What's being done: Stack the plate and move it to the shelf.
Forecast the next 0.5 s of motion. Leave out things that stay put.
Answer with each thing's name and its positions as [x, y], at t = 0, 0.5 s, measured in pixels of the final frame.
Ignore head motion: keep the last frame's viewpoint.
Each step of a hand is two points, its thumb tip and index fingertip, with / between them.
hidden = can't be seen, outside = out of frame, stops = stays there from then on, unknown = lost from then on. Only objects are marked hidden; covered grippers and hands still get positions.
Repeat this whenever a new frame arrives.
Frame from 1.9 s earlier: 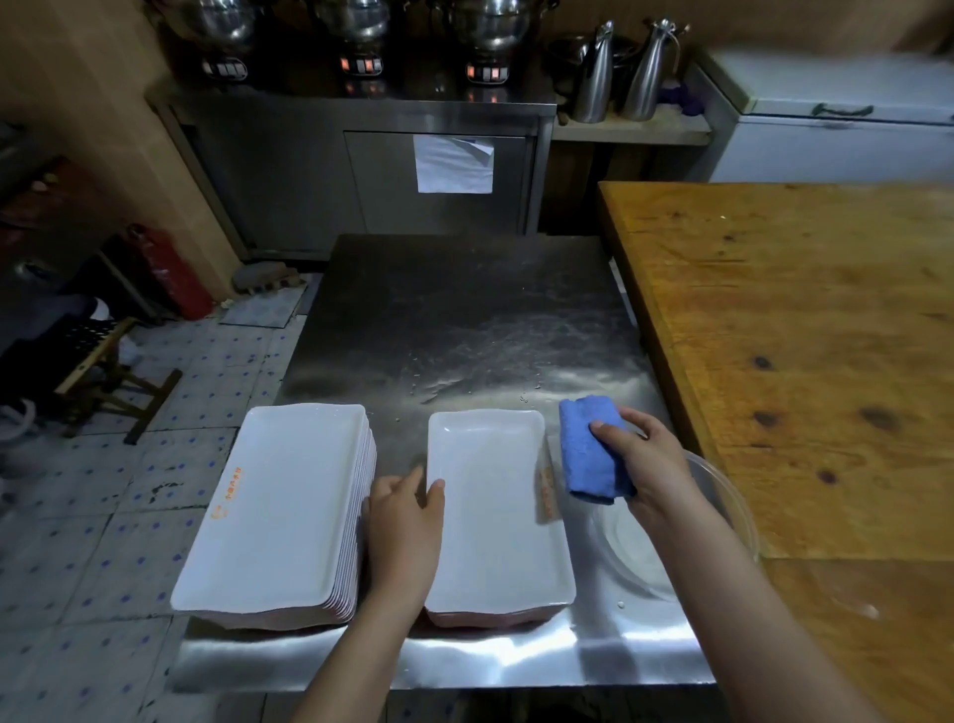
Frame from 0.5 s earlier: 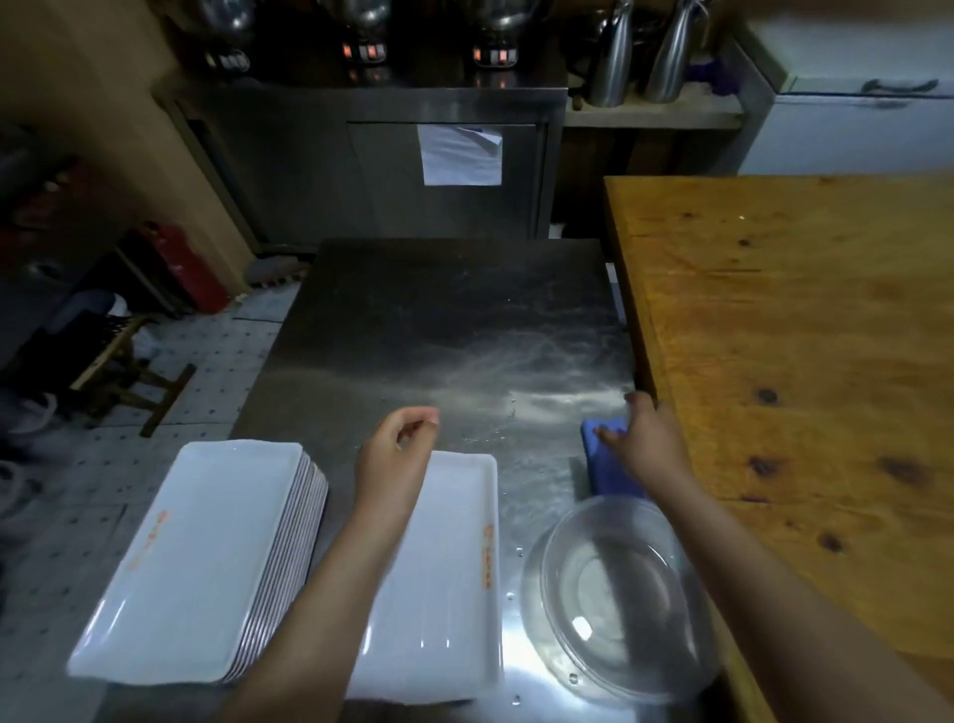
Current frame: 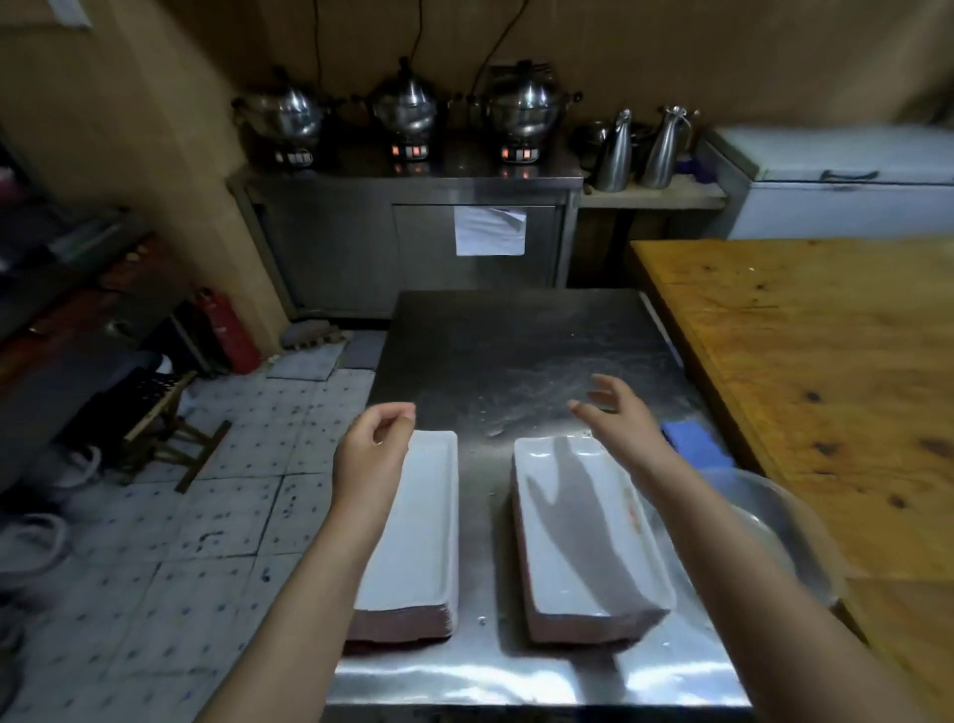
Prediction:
left hand: [407, 407]/[416, 402] [278, 498]/[292, 496]
right hand: [568, 400]/[589, 373] [421, 507]/[461, 479]

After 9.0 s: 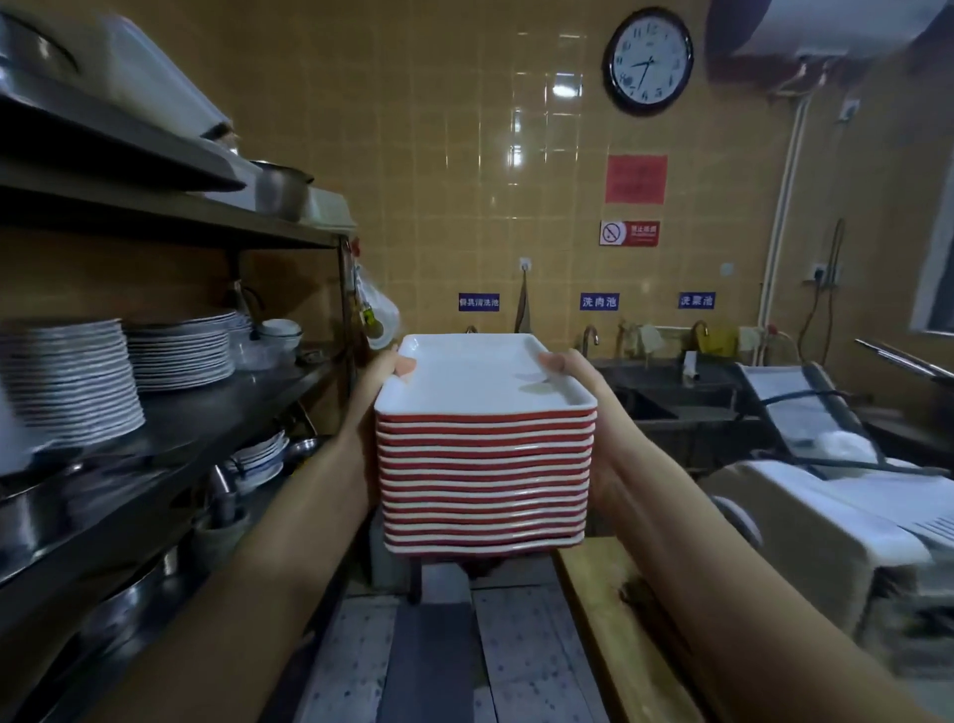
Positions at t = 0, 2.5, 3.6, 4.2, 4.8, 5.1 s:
stack of red-and-white rectangular plates: hidden hidden [188, 365] [208, 356] [183, 368] [168, 369]

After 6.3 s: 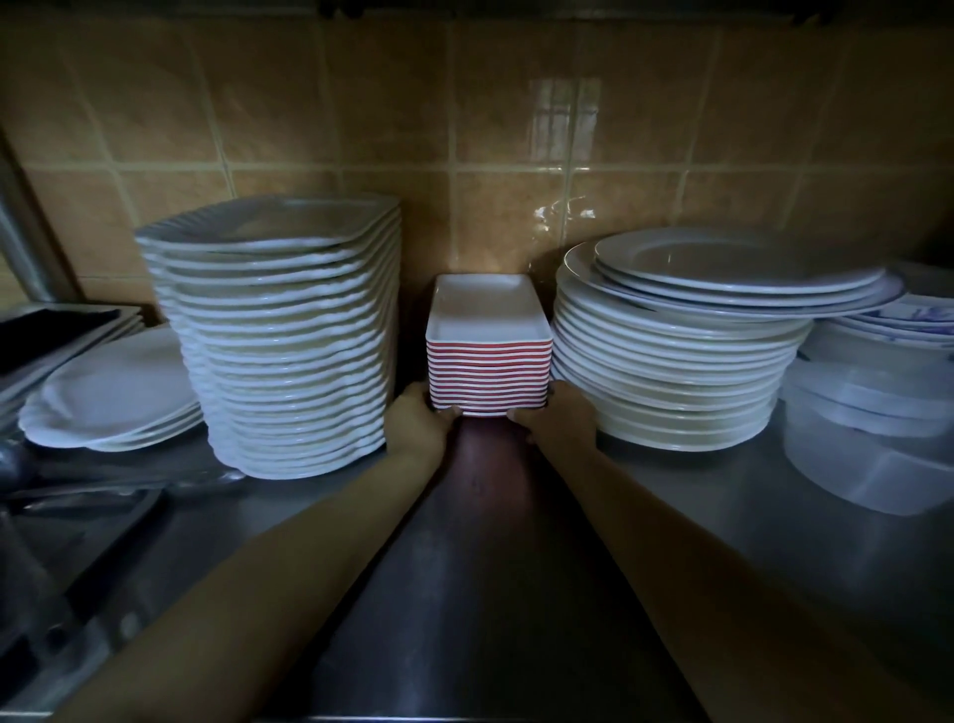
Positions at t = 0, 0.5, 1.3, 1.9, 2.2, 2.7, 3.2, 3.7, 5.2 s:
stack of red-and-white rectangular plates: [489, 344] [489, 372] [489, 372] hidden hidden hidden hidden hidden hidden
left hand: [458, 405]/[435, 389] [444, 416]/[414, 403] unknown
right hand: [504, 415]/[524, 403] [510, 403]/[530, 381] outside unknown

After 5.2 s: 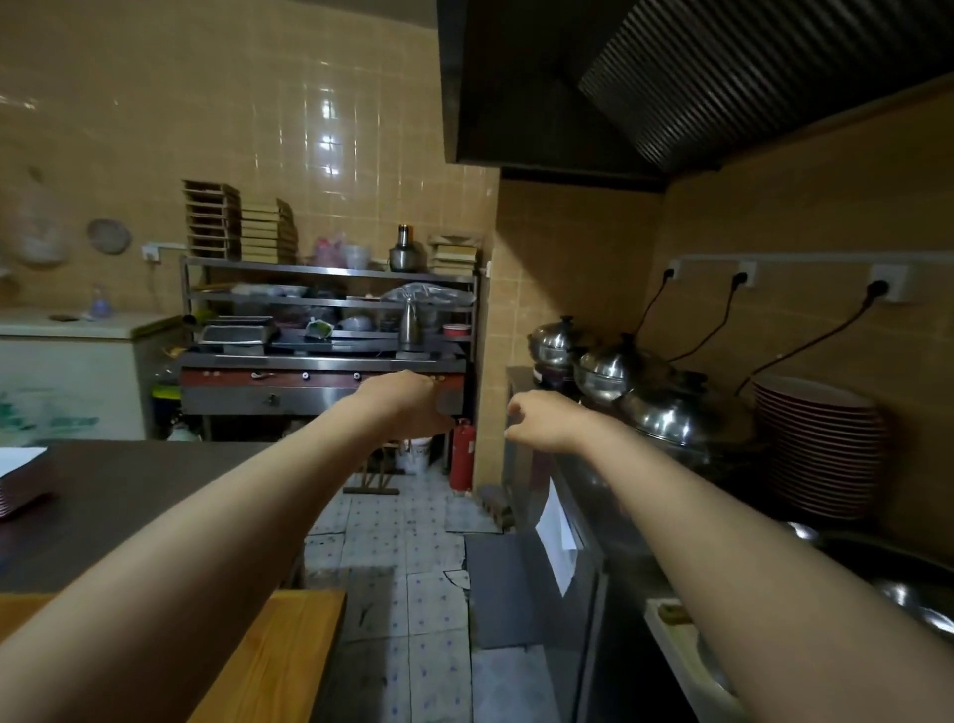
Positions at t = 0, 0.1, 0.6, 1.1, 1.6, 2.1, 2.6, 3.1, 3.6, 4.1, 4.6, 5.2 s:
left hand: [461, 418]/[450, 406] [454, 405]/[444, 398] [447, 347]/[436, 343] [410, 320]/[399, 319] [359, 300]/[352, 299] [315, 296]/[307, 295] [254, 290]/[242, 290] [158, 275]/[143, 275] [70, 275]/[54, 275] outside outside outside
right hand: [505, 428]/[513, 420] [501, 419]/[508, 412] [471, 345]/[476, 342] [433, 319]/[435, 318] [383, 299]/[384, 297] [332, 297]/[329, 295] [264, 296]/[259, 296] [166, 280]/[154, 274] [80, 279]/[62, 273] outside outside outside

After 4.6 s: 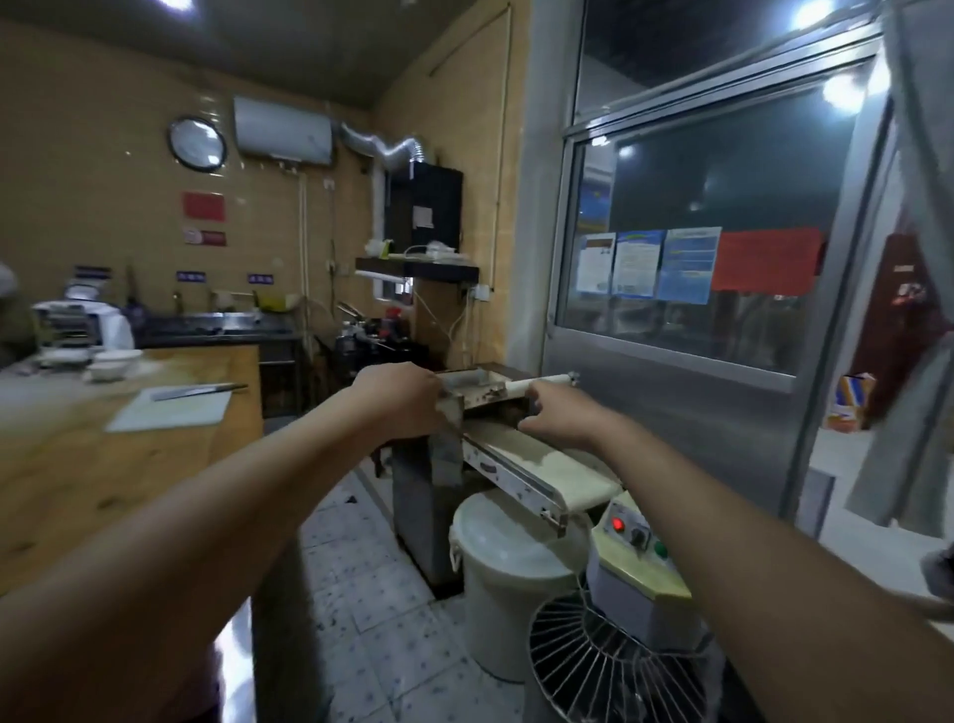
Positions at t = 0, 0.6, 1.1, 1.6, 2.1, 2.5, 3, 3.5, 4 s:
left hand: [452, 408]/[438, 400] [353, 401]/[332, 396] [308, 428]/[279, 433] [158, 438]/[120, 448] [71, 485]/[31, 504] [80, 540]/[37, 568] [61, 606]/[70, 613] [82, 703]/[82, 706] [113, 687]/outside
right hand: [517, 422]/[517, 408] [404, 394]/[396, 376] [342, 404]/[321, 384] [197, 419]/[161, 398] [91, 455]/[45, 443] [90, 502]/[37, 499] [98, 563]/[75, 577] [138, 597]/[122, 611] [138, 618]/[109, 651]

